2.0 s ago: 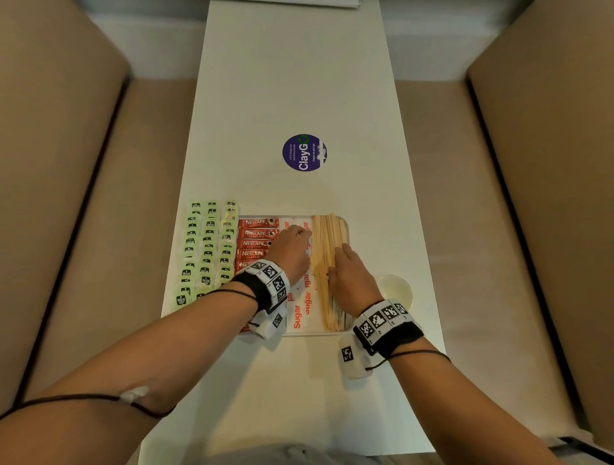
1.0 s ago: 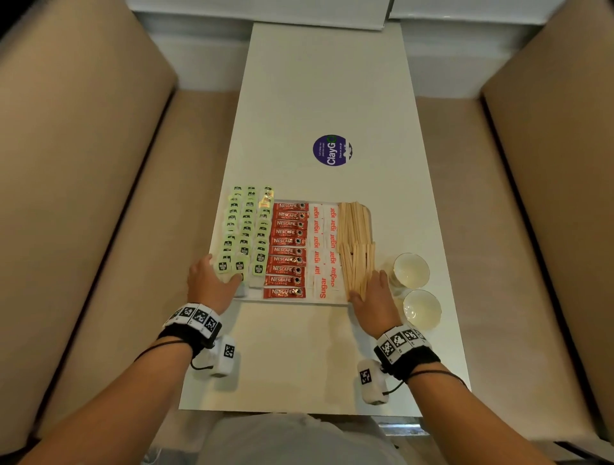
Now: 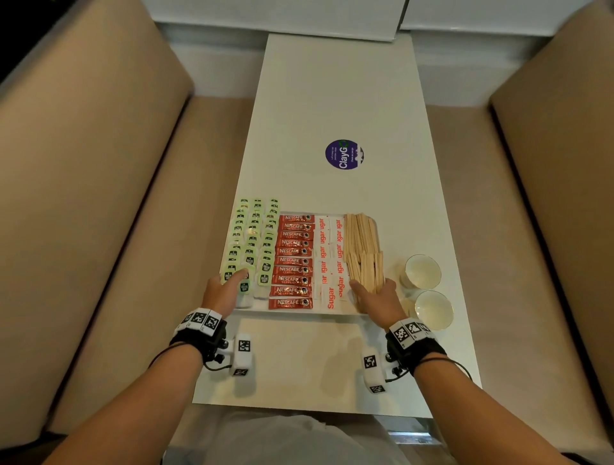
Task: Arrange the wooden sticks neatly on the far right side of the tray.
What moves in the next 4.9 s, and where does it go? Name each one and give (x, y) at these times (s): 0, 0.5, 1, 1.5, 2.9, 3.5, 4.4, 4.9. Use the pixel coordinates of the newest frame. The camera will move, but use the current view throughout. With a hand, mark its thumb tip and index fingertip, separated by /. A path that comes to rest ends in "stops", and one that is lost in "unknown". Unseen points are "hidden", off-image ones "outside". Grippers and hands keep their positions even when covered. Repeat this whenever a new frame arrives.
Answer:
white tray of sachets and wooden sticks: (303, 261) (304, 243) (302, 212) (301, 188) (301, 185) (300, 186) (304, 171) (304, 170)
left hand: (247, 265)/(226, 275) (242, 252)/(235, 255) (235, 224)/(231, 227) (235, 196)/(232, 194) (251, 195)/(247, 194) (252, 221)/(247, 200) (254, 201)/(242, 188) (256, 200)/(238, 190)
right hand: (350, 279)/(375, 283) (354, 264)/(375, 263) (359, 234)/(382, 231) (358, 211)/(380, 207) (340, 196)/(360, 209) (339, 230)/(364, 217) (348, 208)/(367, 198) (349, 208)/(374, 193)

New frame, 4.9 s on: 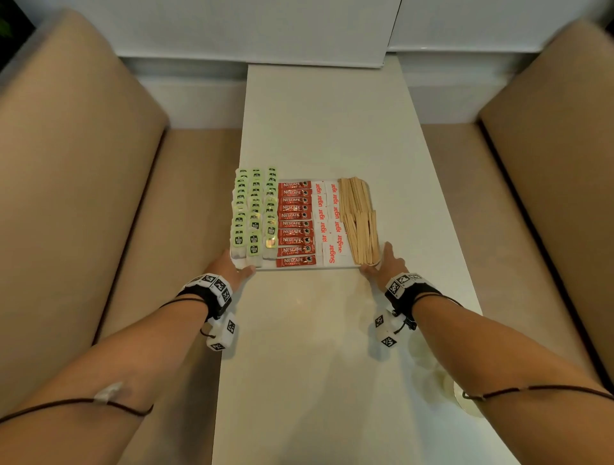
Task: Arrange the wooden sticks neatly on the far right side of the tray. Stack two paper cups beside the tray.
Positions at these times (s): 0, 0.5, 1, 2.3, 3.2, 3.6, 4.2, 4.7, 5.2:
white paper cup: (456, 340) (456, 340) (458, 347) (419, 349) (371, 299) (369, 277) (386, 281) stops
white paper cup: (467, 401) (467, 401) (467, 401) (471, 393) (409, 297) (399, 273) (418, 259) (409, 230) (401, 217)
left hand: (254, 266)/(233, 253) (277, 293)/(266, 287) (392, 333)/(383, 319) (432, 374)/(404, 331) (382, 321)/(360, 286) (379, 297)/(360, 263) (393, 303)/(377, 268) (390, 300)/(385, 263) (366, 235)/(375, 219)
right hand: (360, 266)/(385, 244) (415, 276)/(419, 259) (464, 334)/(458, 323) (483, 414)/(451, 372) (414, 318)/(402, 284) (402, 289)/(395, 259) (419, 277)/(416, 236) (410, 246)/(411, 210) (402, 232)/(402, 199)

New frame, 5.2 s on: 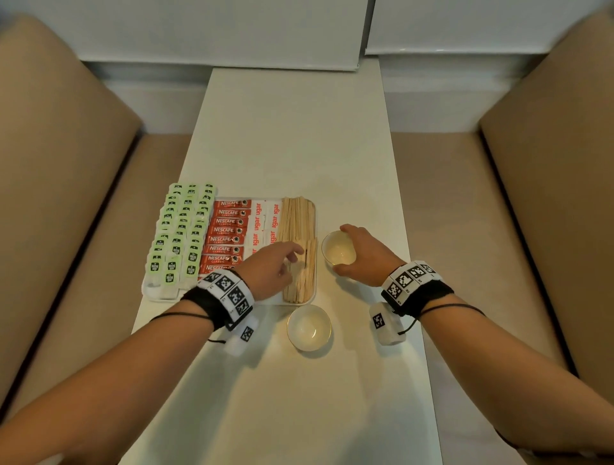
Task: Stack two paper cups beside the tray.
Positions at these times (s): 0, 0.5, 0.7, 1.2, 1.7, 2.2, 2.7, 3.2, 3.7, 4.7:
white paper cup: (310, 329) (310, 329) (310, 329) (310, 329) (310, 329) (310, 329) (311, 316) (336, 245) (338, 241) (337, 237)
white paper cup: (339, 249) (337, 241) (338, 222) (337, 205) stops
left hand: (288, 270)/(303, 251) (318, 247)/(325, 235) (317, 234)/(325, 215) (313, 224)/(327, 203) (311, 226)/(315, 204) (305, 297)/(301, 271) (307, 343)/(308, 303) (327, 264)/(322, 230) (330, 257)/(326, 227) (332, 252)/(324, 222)
right hand: (334, 269)/(342, 227) (336, 263)/(347, 234) (338, 240)/(346, 217) (340, 221)/(342, 201) (351, 225)/(365, 202) (338, 297)/(336, 268) (318, 340)/(318, 295) (336, 267)/(340, 236) (338, 257)/(342, 233) (343, 256)/(349, 224)

